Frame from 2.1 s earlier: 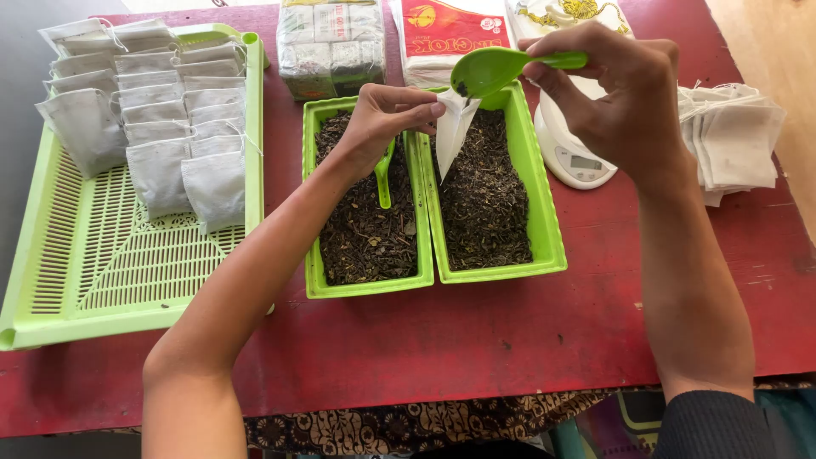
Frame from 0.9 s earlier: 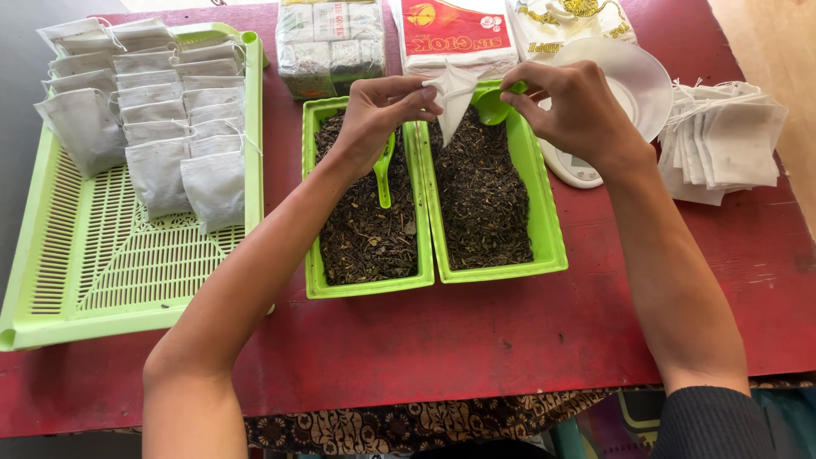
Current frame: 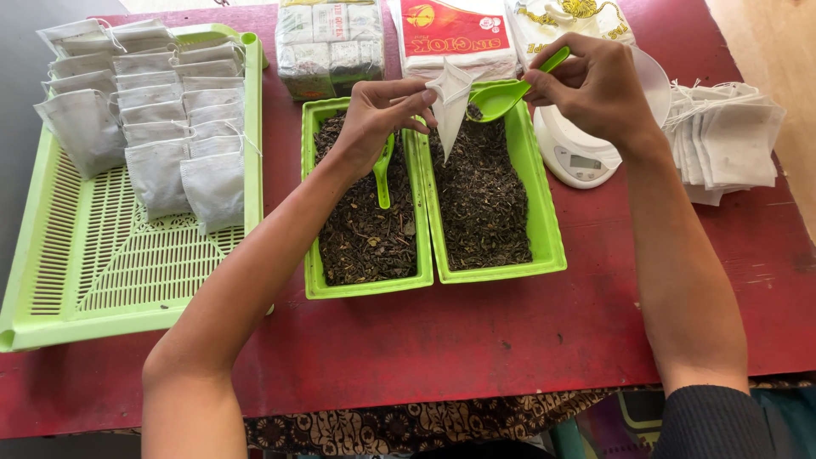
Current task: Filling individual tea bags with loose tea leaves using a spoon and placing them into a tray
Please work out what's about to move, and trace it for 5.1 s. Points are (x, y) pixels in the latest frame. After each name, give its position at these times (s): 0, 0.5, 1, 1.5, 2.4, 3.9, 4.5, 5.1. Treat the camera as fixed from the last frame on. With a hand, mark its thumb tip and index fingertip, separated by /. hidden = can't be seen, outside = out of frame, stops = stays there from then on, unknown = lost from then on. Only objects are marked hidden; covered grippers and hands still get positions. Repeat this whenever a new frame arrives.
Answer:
green plastic spoon: (514, 91) (535, 43) (516, 57) (515, 57) (500, 111) (499, 60) (543, 164) (507, 155)
right hand: (525, 81)/(531, 73) (557, 29)/(572, 24) (529, 57)/(542, 41) (521, 68)/(534, 46) (507, 116)/(510, 98) (520, 74)/(518, 73) (530, 136)/(534, 129) (497, 130)/(498, 121)

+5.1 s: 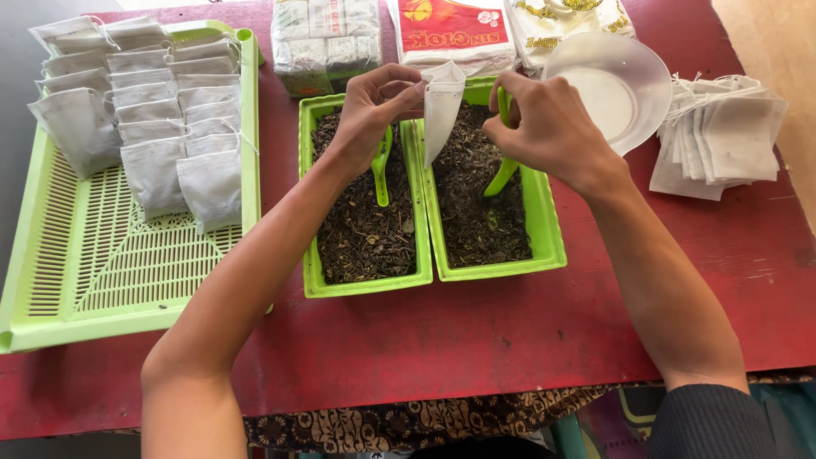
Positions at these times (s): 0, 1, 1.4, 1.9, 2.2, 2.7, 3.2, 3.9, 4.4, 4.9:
green plastic spoon: (506, 150) hidden hidden (505, 101) (505, 92) (505, 116) (511, 117) (506, 104) (509, 118) (508, 116)
right hand: (495, 125)/(496, 117) (497, 118)/(464, 93) (492, 133)/(475, 96) (510, 78)/(506, 45) (505, 79)/(501, 58) (509, 90)/(503, 70) (513, 92)/(511, 74) (515, 77)/(512, 65) (513, 92)/(512, 78) (516, 89)/(512, 78)

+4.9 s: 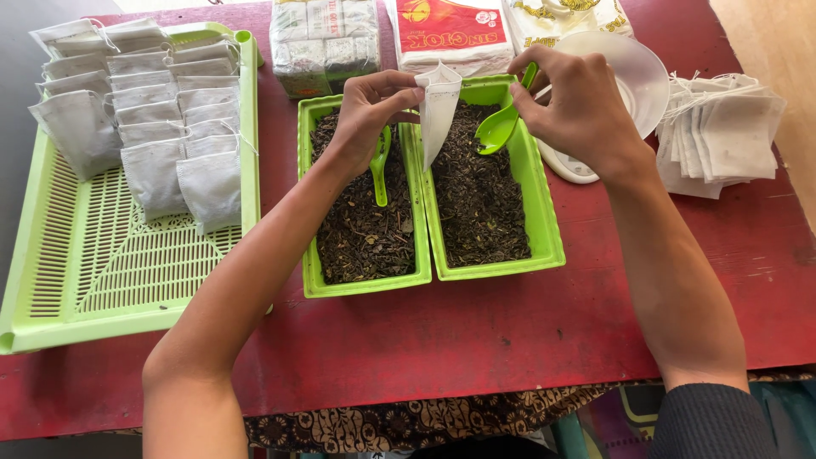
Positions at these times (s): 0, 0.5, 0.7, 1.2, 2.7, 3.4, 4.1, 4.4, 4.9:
white drawstring tea bag: (439, 112) (441, 108) (443, 118) (444, 133) (443, 109) (444, 116) (451, 119) (446, 104) (436, 96)
green plastic spoon: (506, 116) (525, 84) (536, 57) (509, 71) hidden (452, 85) (463, 86) (501, 60) (500, 86)
left hand: (424, 94)/(425, 89) (428, 99)/(429, 96) (431, 108)/(431, 105) (435, 115)/(434, 111) (437, 107)/(433, 104) (434, 105)/(429, 94) (436, 104)/(438, 96) (429, 94)/(431, 93) (422, 84)/(428, 84)
right hand: (514, 89)/(510, 78) (540, 55)/(542, 42) (560, 22)/(560, 17) (526, 42)/(530, 30) (464, 108)/(457, 93) (468, 111)/(450, 97) (469, 87)/(469, 79) (513, 49)/(520, 38) (501, 72)/(503, 68)

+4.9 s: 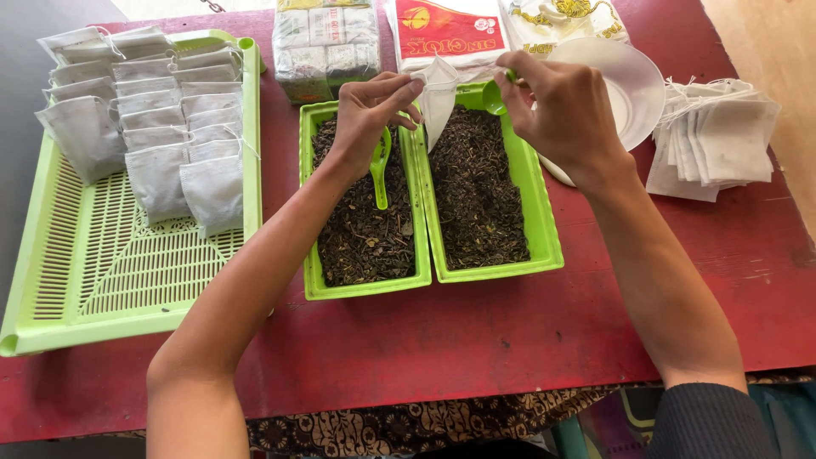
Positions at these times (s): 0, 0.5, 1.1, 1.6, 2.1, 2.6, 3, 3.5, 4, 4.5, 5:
white drawstring tea bag: (436, 101) (437, 100) (438, 101) (437, 101) (441, 107) (445, 118) (446, 112) (444, 111) (443, 111) (443, 111) (446, 119)
green plastic spoon: (498, 92) (488, 101) (484, 102) (496, 104) (527, 67) (516, 50) (523, 50) (516, 123) (511, 115) (527, 86) (529, 42)
left hand: (422, 89)/(428, 89) (422, 89)/(428, 92) (423, 89)/(429, 91) (423, 89)/(427, 90) (431, 102)/(430, 96) stops
right hand: (500, 78)/(502, 74) (488, 105)/(487, 99) (486, 101)/(483, 91) (505, 82)/(504, 69) (549, 32)/(550, 30) (538, 32)/(544, 31) (543, 33)/(542, 38) (517, 99)/(512, 80) (514, 95)/(511, 95) (542, 55)/(541, 47) (562, 13)/(564, 11)

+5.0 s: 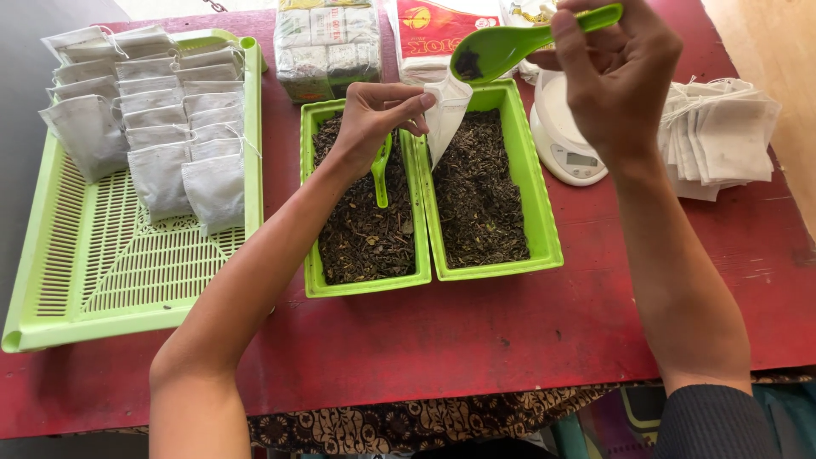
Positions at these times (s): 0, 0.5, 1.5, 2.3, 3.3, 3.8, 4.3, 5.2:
white drawstring tea bag: (445, 117) (446, 113) (443, 111) (443, 111) (446, 123) (445, 107) (464, 111) (472, 64)
green plastic spoon: (527, 41) (513, 47) (508, 132) (496, 124) (504, 57) (523, 108) (505, 169) (505, 169)
left hand: (432, 101)/(434, 98) (430, 100)/(432, 98) (427, 95)/(431, 94) (428, 96)/(431, 96) (433, 105)/(438, 99) (428, 97)/(434, 91) (454, 95)/(463, 86) (462, 121)/(462, 97)
right hand: (559, 11)/(561, 10) (528, 37)/(537, 34) (510, 101)/(513, 95) (501, 105)/(500, 106) (520, 44)/(528, 41) (527, 78)/(530, 25) (482, 136)/(469, 121) (471, 107)/(471, 101)

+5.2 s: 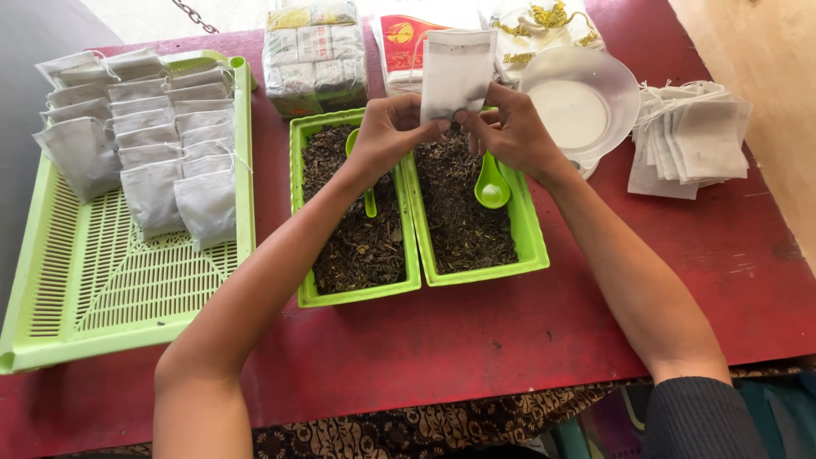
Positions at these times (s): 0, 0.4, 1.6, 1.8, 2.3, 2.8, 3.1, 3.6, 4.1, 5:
white drawstring tea bag: (456, 75) (457, 82) (461, 78) (461, 77) (457, 97) (474, 116) (468, 96) (465, 83) (463, 72) (455, 72)
left hand: (449, 130)/(448, 107) (454, 117)/(449, 117) (455, 130)/(454, 103) (451, 120)/(451, 104) (453, 121)/(450, 100) (453, 134)/(452, 104) (456, 126)/(453, 110) (456, 123)/(452, 114) (451, 123)/(436, 112) (446, 107)/(451, 103)

